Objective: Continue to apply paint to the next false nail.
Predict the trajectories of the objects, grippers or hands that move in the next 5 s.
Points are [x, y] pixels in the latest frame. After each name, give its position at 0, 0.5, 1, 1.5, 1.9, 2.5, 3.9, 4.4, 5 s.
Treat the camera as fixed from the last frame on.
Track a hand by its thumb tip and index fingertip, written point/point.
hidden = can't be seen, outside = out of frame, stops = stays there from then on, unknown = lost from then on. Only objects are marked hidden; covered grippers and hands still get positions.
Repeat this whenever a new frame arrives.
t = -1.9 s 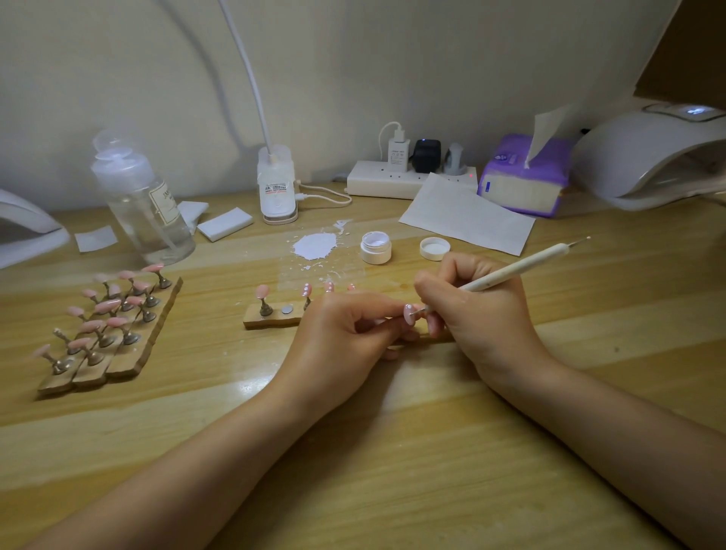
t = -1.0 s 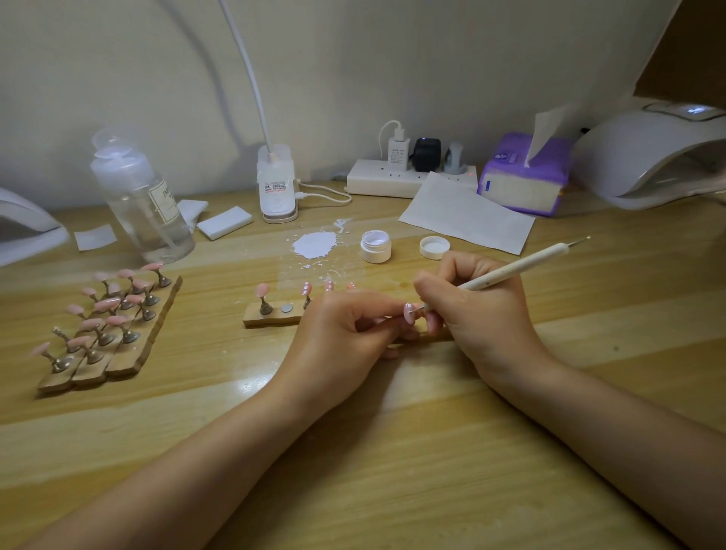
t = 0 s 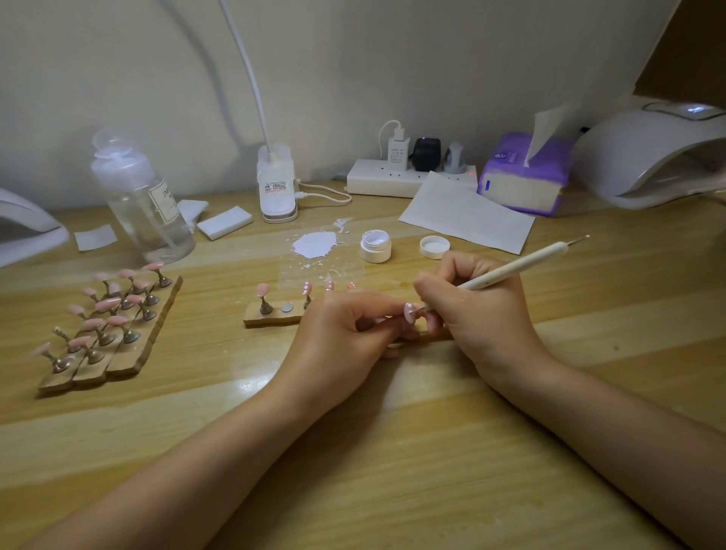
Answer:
white dotting pen: [501, 272] [502, 272] [501, 272] [502, 272] [501, 273] [503, 272] [422, 201] [429, 201] [495, 138]
left hand: [421, 313]/[447, 318] [419, 314]/[446, 317] [419, 316]/[443, 323] [419, 315]/[443, 317] [420, 316]/[445, 319] [419, 313]/[446, 313] [415, 310]/[426, 316] [416, 308]/[423, 317] [417, 309]/[428, 311]
right hand: [409, 281]/[438, 301] [412, 278]/[440, 299] [411, 280]/[439, 303] [411, 279]/[439, 301] [411, 280]/[438, 300] [411, 278]/[442, 301] [368, 194]/[398, 223] [373, 184]/[402, 218] [410, 86]/[420, 125]

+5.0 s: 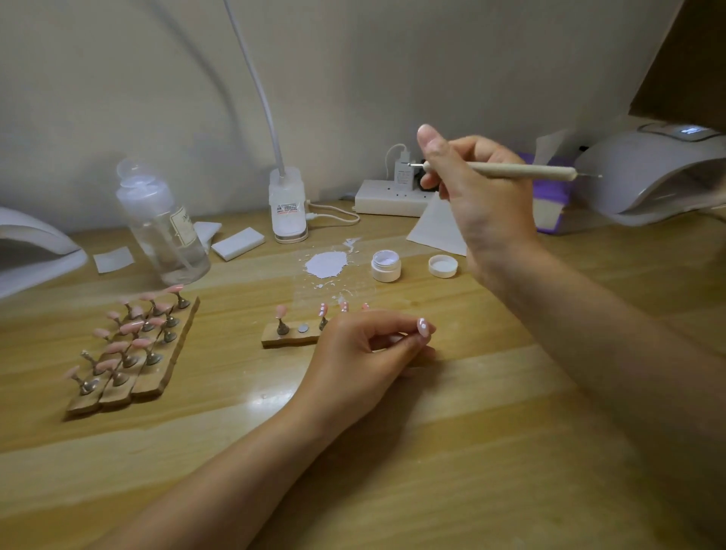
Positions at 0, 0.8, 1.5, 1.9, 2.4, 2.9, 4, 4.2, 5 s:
white dotting pen: [503, 170] [516, 299] [513, 297] stops
left hand: [431, 330]/[442, 332] [432, 333]/[458, 335] [435, 333]/[462, 338] [434, 332]/[464, 336] [435, 333]/[463, 337] [433, 334]/[457, 325] [432, 335]/[449, 329] [431, 337]/[444, 322] [426, 336]/[437, 337]
right hand: [422, 122]/[432, 158] [426, 303]/[463, 325] [424, 305]/[459, 327] [425, 305]/[459, 325] [423, 306]/[457, 326] [424, 305]/[457, 326] [428, 288]/[460, 312] stops

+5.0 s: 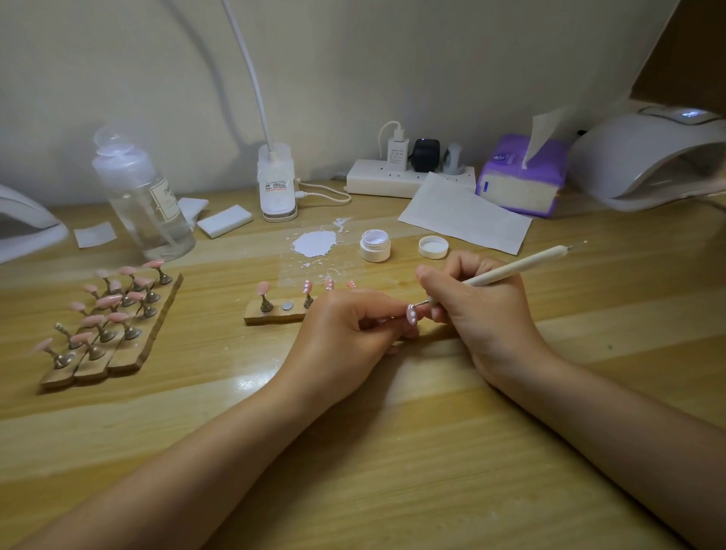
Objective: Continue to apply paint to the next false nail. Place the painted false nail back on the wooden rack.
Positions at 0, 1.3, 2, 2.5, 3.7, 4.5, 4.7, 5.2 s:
white dotting pen: [500, 272] [513, 270] [513, 270] [522, 269] [420, 204] [427, 205] [441, 201] [512, 271]
small pink false nail on metal stand: [411, 314] [286, 286] stops
larger pink false nail on metal stand: [263, 290] [263, 290] [262, 293] [410, 302] [408, 316] stops
left hand: [411, 315]/[422, 316] [297, 293]/[294, 260] [273, 300]/[269, 303] [409, 313]/[424, 307] [397, 324]/[407, 332] [399, 321]/[420, 323] stops
right hand: [412, 268]/[446, 292] [430, 243]/[456, 276] [426, 246]/[456, 280] [448, 224]/[455, 262] [369, 193]/[394, 223] [376, 187]/[400, 220] [383, 172]/[404, 210] [412, 240]/[436, 281]

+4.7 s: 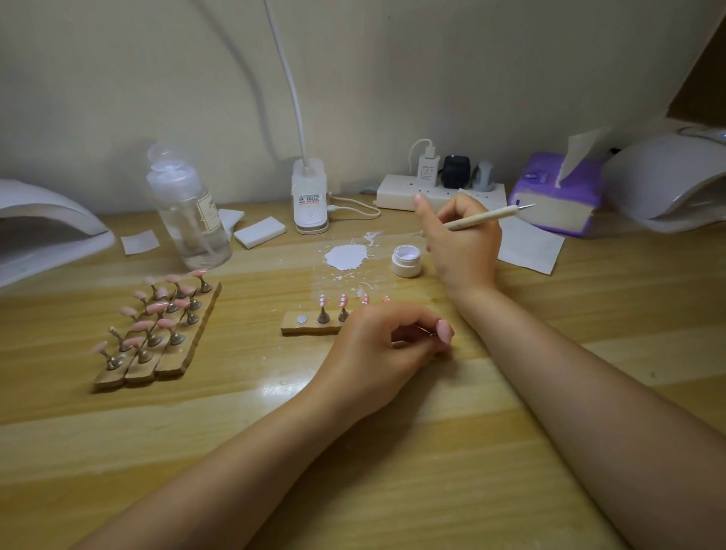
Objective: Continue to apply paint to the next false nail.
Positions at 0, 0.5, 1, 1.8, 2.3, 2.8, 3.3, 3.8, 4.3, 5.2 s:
white dotting pen: [476, 220] [560, 297] [542, 296] [537, 295] [538, 294] [536, 295] [537, 295] [538, 294] [542, 295] [532, 293]
right hand: [419, 190]/[439, 228] [459, 263]/[479, 303] [444, 291]/[485, 314] [442, 294]/[482, 312] [445, 295]/[482, 312] [443, 296]/[482, 314] [445, 295]/[483, 312] [444, 296]/[482, 313] [450, 290]/[480, 307] [444, 298]/[479, 314]

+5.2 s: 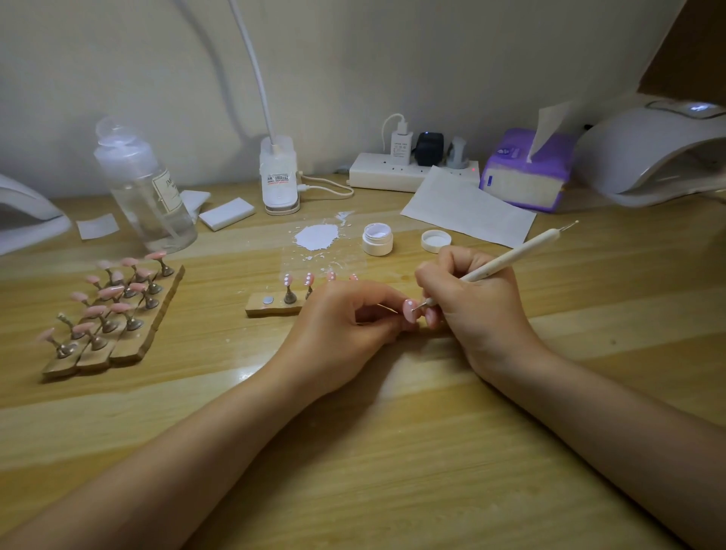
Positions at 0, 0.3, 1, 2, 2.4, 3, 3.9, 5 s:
white dotting pen: [496, 264] [496, 264] [496, 265] [461, 174] [424, 200] [431, 198] [529, 199] [499, 267]
right hand: [410, 274]/[443, 287] [408, 272]/[444, 286] [411, 272]/[446, 286] [383, 156]/[414, 186] [378, 201]/[398, 220] [384, 195]/[402, 217] [421, 170]/[447, 192] [407, 280]/[445, 284]

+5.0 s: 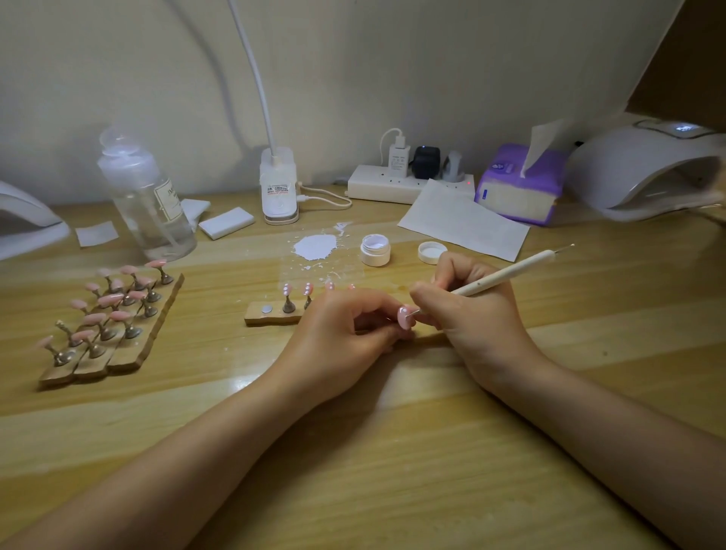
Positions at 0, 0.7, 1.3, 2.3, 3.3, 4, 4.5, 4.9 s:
right hand: [404, 290]/[442, 295] [404, 290]/[442, 296] [404, 291]/[441, 298] [409, 294]/[443, 305] [410, 297]/[443, 305] [404, 259]/[450, 293] [405, 294]/[438, 300] [404, 299]/[438, 297]

